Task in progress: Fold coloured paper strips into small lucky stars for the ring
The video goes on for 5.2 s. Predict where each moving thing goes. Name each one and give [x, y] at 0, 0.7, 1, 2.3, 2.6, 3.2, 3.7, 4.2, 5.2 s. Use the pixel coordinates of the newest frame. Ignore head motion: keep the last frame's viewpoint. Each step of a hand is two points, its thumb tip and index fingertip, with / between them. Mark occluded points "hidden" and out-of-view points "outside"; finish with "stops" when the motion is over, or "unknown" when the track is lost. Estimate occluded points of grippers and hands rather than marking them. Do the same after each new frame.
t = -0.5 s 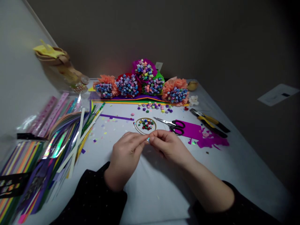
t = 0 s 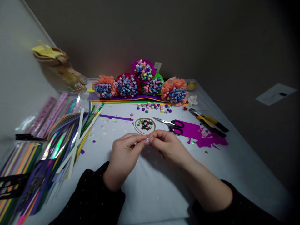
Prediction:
left hand: [147, 141]/[151, 138] [145, 141]/[150, 137] [145, 142]/[152, 138] [145, 138]/[146, 143] [145, 139]/[146, 147] [145, 140]/[146, 146] [144, 140]/[147, 144] [146, 143]/[150, 140] [144, 140]/[148, 137]

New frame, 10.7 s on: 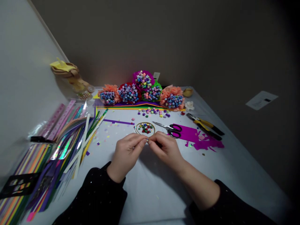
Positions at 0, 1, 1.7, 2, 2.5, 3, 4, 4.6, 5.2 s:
iridescent paper star: [147, 141] [147, 141] [147, 141] [147, 141] [148, 142] [148, 142] [148, 143] [147, 140] [154, 132]
left hand: [145, 142]/[150, 140] [145, 142]/[150, 140] [145, 141]/[149, 140] [145, 142]/[150, 141] [145, 141]/[150, 140] [146, 143]/[149, 142] [146, 142]/[147, 144] [144, 140]/[146, 140] [137, 133]/[139, 131]
right hand: [151, 141]/[149, 146] [148, 141]/[149, 146] [151, 144]/[149, 148] [151, 143]/[149, 148] [150, 140]/[152, 146] [150, 141]/[151, 147] [151, 146]/[150, 150] [151, 142]/[148, 142] [154, 133]/[153, 133]

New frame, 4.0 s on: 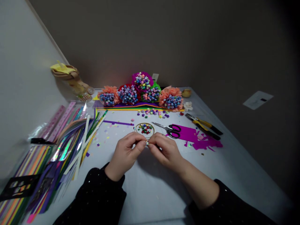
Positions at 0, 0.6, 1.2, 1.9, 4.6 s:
iridescent paper star: [147, 143] [146, 141] [153, 132] [153, 130] hidden
left hand: [145, 142]/[146, 144] [144, 141]/[145, 140] [137, 134]/[138, 132] [137, 140]/[138, 136] [86, 129]/[83, 125]
right hand: [150, 146]/[149, 150] [150, 142]/[147, 143] [153, 134]/[153, 134] [156, 131]/[153, 130] [150, 136]/[148, 132]

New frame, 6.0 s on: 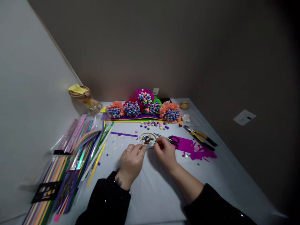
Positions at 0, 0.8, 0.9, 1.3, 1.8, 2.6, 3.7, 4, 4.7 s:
red paper strip with white back: hidden hidden hidden hidden [136, 132] [144, 148] [142, 149] [143, 150] [146, 165]
red paper strip with white back: [97, 153] hidden hidden hidden [136, 133] [145, 151] [140, 149] [143, 151] [110, 154]
left hand: [143, 150]/[146, 146] [105, 141]/[104, 140] [103, 144]/[103, 142] [102, 143]/[101, 144] [129, 145]/[131, 142] [131, 145]/[135, 141] [144, 158]/[146, 162] [147, 164]/[150, 165] [134, 157]/[136, 149]
right hand: [156, 143]/[155, 143] [149, 150]/[150, 152] [149, 151]/[150, 152] [149, 151]/[150, 153] [146, 154]/[145, 148] [160, 146]/[160, 146] [150, 153]/[147, 150] [148, 159]/[147, 154] [154, 151]/[154, 141]

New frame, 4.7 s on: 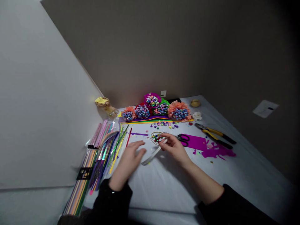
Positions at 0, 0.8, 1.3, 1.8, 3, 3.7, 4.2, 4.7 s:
red paper strip with white back: [153, 156] [156, 142] [158, 150] [165, 156] [165, 157] [171, 162] [170, 160] [158, 160]
left hand: [143, 149]/[145, 144] [151, 144]/[153, 141] [158, 145]/[159, 145] [160, 144]/[159, 150] [156, 143]/[157, 150] [159, 144]/[160, 149] [156, 143]/[157, 146] [153, 144]/[152, 147]
right hand: [160, 144]/[160, 137] [161, 140]/[163, 142] [157, 142]/[159, 142] [159, 141]/[161, 142] [161, 143]/[164, 143] [161, 142]/[163, 143] [158, 143]/[160, 144] [157, 151]/[153, 151]

